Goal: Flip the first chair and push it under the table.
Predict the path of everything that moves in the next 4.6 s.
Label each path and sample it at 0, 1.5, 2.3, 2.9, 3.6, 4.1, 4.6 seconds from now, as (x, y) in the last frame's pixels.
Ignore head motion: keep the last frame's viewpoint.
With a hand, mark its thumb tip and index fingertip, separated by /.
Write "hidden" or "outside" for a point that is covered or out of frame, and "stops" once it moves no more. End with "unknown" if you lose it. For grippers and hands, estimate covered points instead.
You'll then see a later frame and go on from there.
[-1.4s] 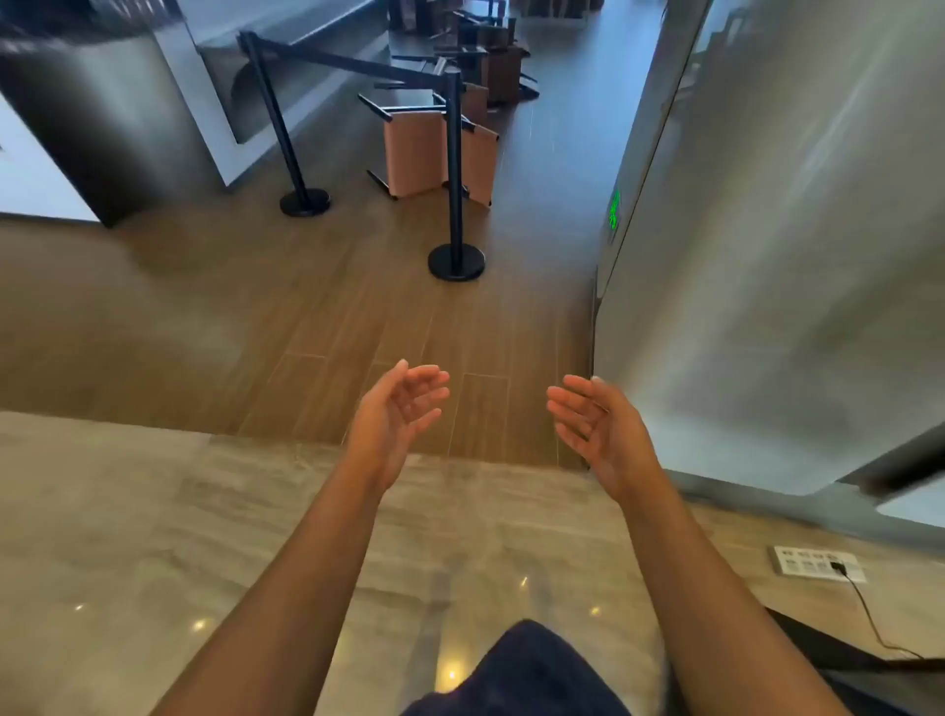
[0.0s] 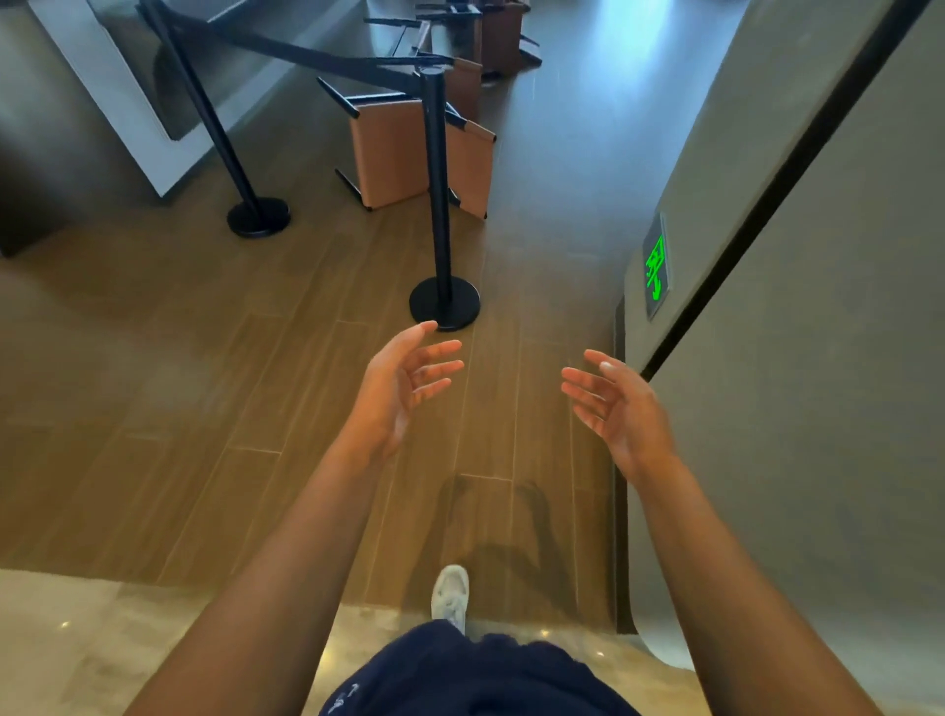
left hand: (422, 329)/(440, 324) (539, 78)/(550, 84) (548, 35)/(558, 39) (573, 10)/(581, 14) (556, 5)/(562, 8) outside outside
right hand: (600, 365)/(581, 355) (625, 121)/(614, 121) (618, 67)/(611, 66) (635, 33)/(627, 32) (608, 15)/(602, 15) (576, 0)/outside outside

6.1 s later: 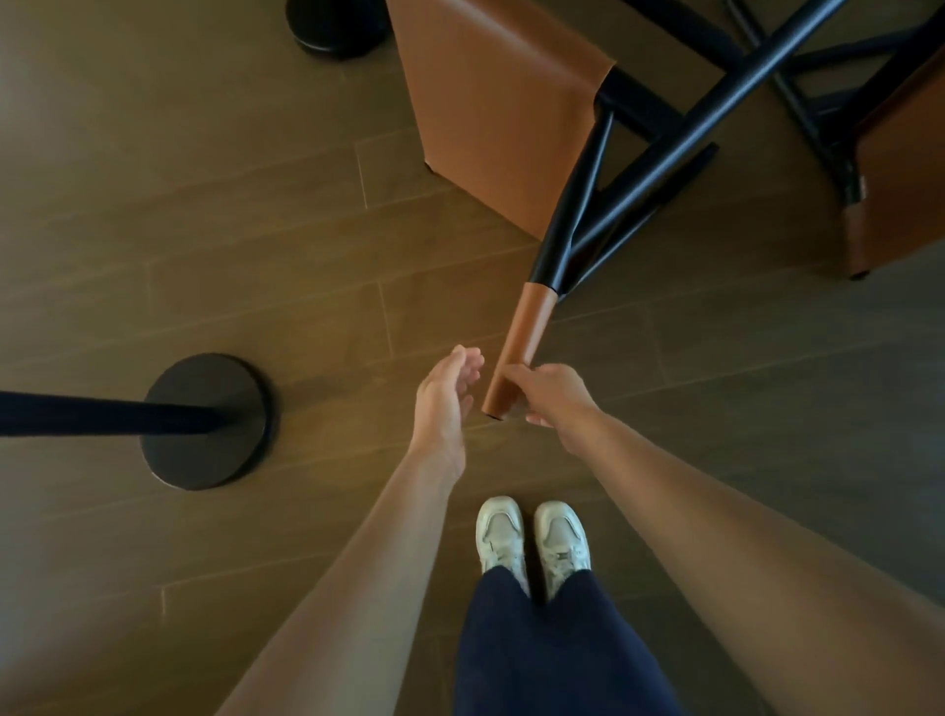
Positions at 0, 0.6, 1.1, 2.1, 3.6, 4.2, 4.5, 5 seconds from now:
brown leather chair with black legs: (549, 130) (552, 115) (552, 56) outside outside outside stops
left hand: (462, 353)/(486, 352) (446, 379)/(471, 367) (439, 297)/(450, 259) outside outside outside outside outside
right hand: (506, 368)/(511, 379) (489, 348)/(508, 353) (496, 220)/(521, 228) outside outside outside outside outside

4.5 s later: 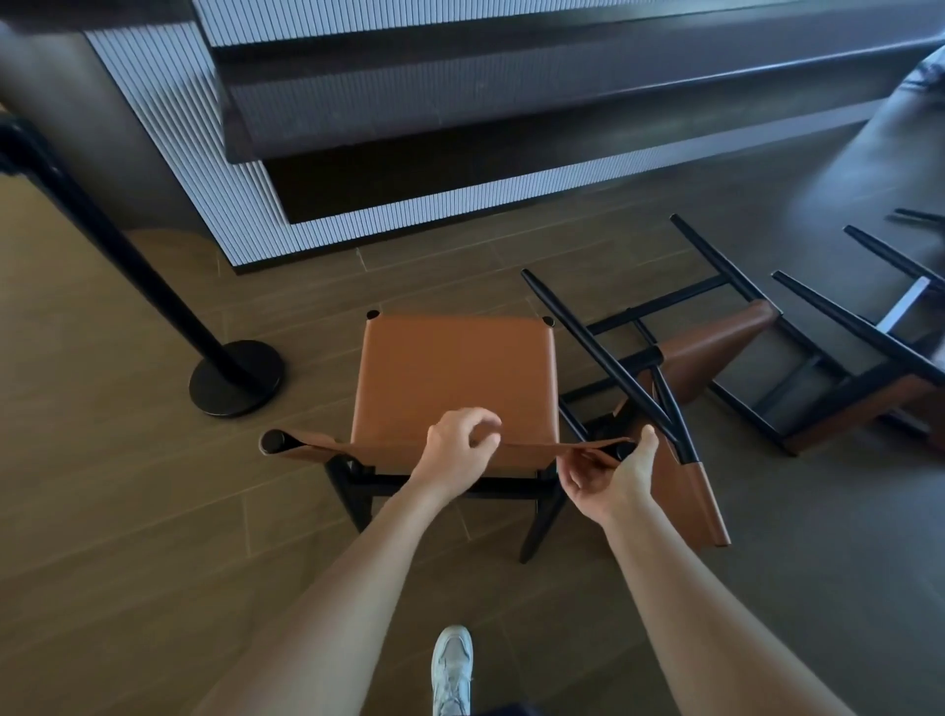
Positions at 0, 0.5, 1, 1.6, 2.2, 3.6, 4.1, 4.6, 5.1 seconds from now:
brown leather chair with black legs: (455, 413) (445, 405) (441, 398) (448, 380) (466, 318) (462, 214) (463, 184) (426, 142) (356, 88)
left hand: (495, 429)/(502, 420) (376, 414)/(380, 433) (367, 445)/(369, 437) (373, 404)/(375, 415) (399, 318)/(397, 327) (402, 156)/(405, 162) (398, 141)/(401, 143) (350, 114)/(355, 114) (292, 71)/(290, 64)
right hand: (642, 422)/(580, 443) (556, 408)/(541, 433) (534, 455)/(543, 441) (545, 441)/(545, 431) (552, 316)/(556, 323) (537, 166)/(539, 191) (533, 142)/(530, 156) (486, 103)/(483, 109) (415, 58)/(414, 51)

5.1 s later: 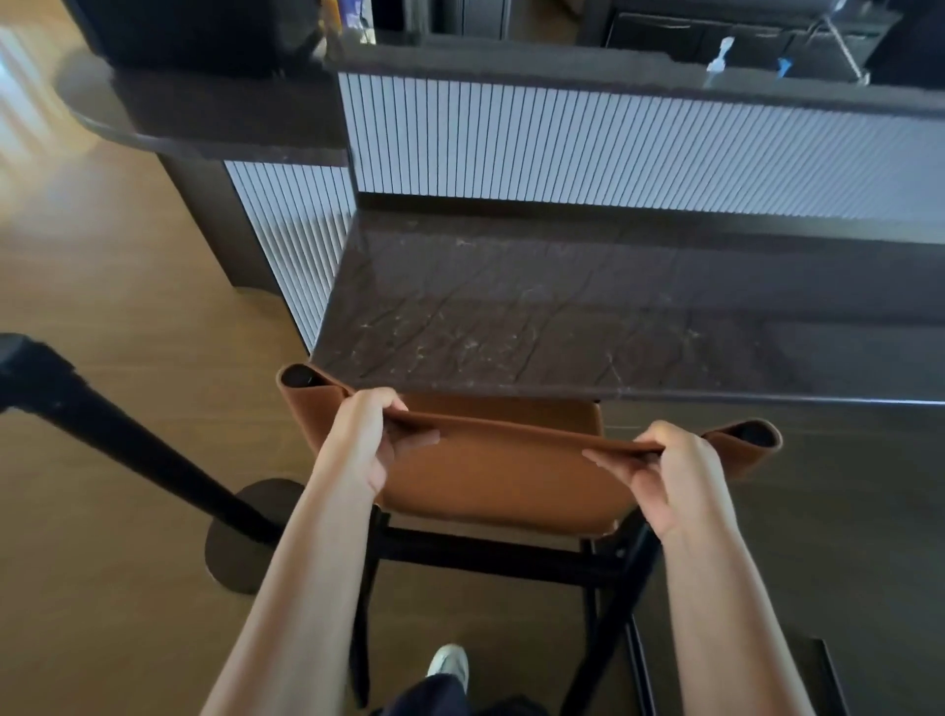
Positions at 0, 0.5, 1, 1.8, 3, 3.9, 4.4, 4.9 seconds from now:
brown leather chair with black legs: (499, 484) (484, 418) (489, 444) (503, 504) (478, 471) (493, 428) stops
left hand: (403, 410)/(403, 402) (421, 411)/(420, 401) (421, 451)/(422, 440) (403, 529)/(405, 518) (410, 515)/(406, 501) (440, 432)/(430, 423) (442, 421)/(432, 420) (457, 433)/(461, 427)
right hand: (627, 439)/(631, 429) (590, 426)/(600, 414) (583, 466)/(586, 457) (645, 546)/(633, 541) (575, 525)/(569, 508) (585, 442)/(586, 430) (584, 434)/(583, 425) (648, 445)/(628, 442)

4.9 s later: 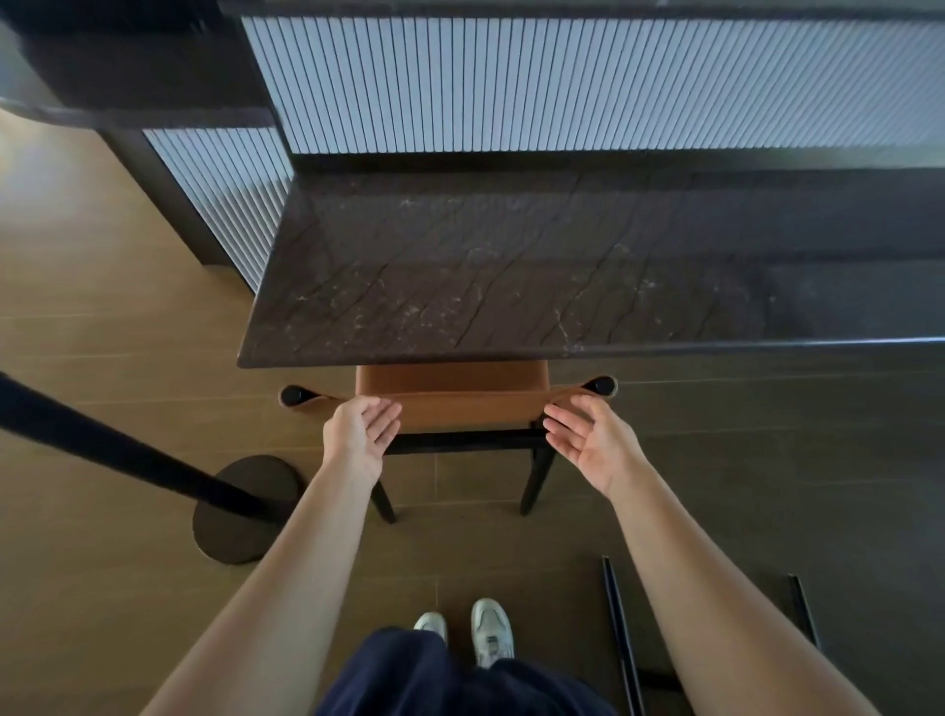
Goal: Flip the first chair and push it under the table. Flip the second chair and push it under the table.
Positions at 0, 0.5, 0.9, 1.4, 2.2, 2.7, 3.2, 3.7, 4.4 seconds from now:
brown leather chair with black legs: (746, 664) (746, 664) (746, 664) (746, 664) (746, 664) (746, 664) (746, 664) outside outside
left hand: (377, 404)/(385, 397) (415, 448)/(434, 442) (463, 605)/(490, 626) outside unknown
right hand: (580, 403)/(564, 401) (614, 523)/(589, 504) outside outside unknown

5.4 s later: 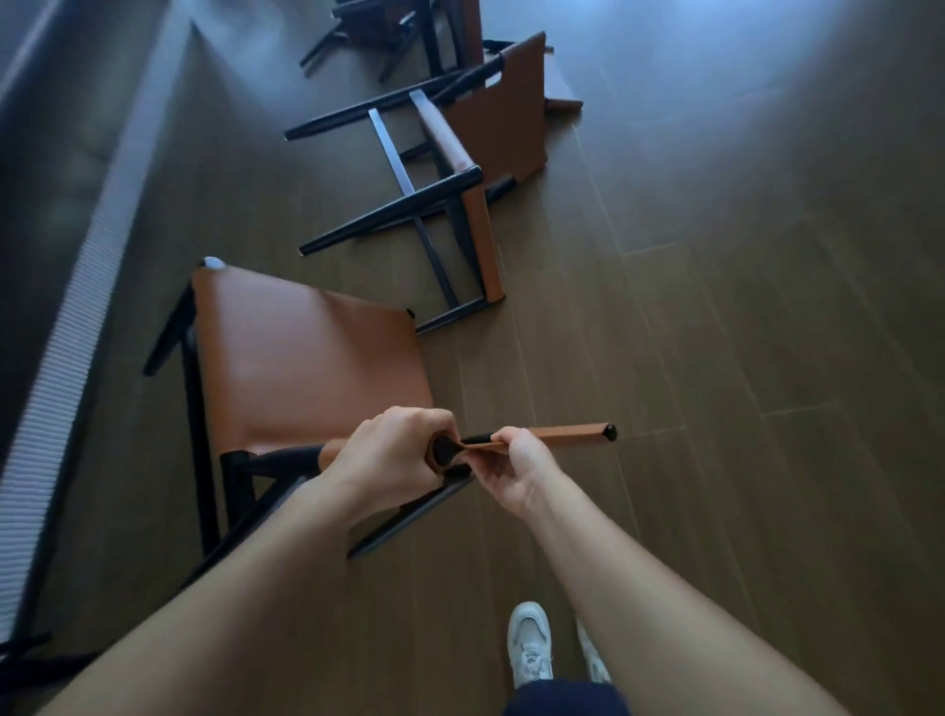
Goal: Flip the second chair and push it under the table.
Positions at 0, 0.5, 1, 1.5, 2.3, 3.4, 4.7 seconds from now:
brown leather chair with black legs: (325, 399) (285, 379) (251, 393) (237, 421) (234, 444) (243, 461) (257, 456)
left hand: (455, 463)/(454, 448) (255, 414)/(245, 394) (75, 472)/(59, 440) (26, 570)/outside (38, 672)/(35, 629) (79, 617)/(80, 573) (122, 559)/(138, 559)
right hand: (490, 438)/(483, 440) (343, 348)/(325, 366) (195, 349)/(202, 353) (91, 411)/(105, 418) (93, 511)/(111, 509) (192, 476)/(196, 488) (232, 413)/(245, 410)

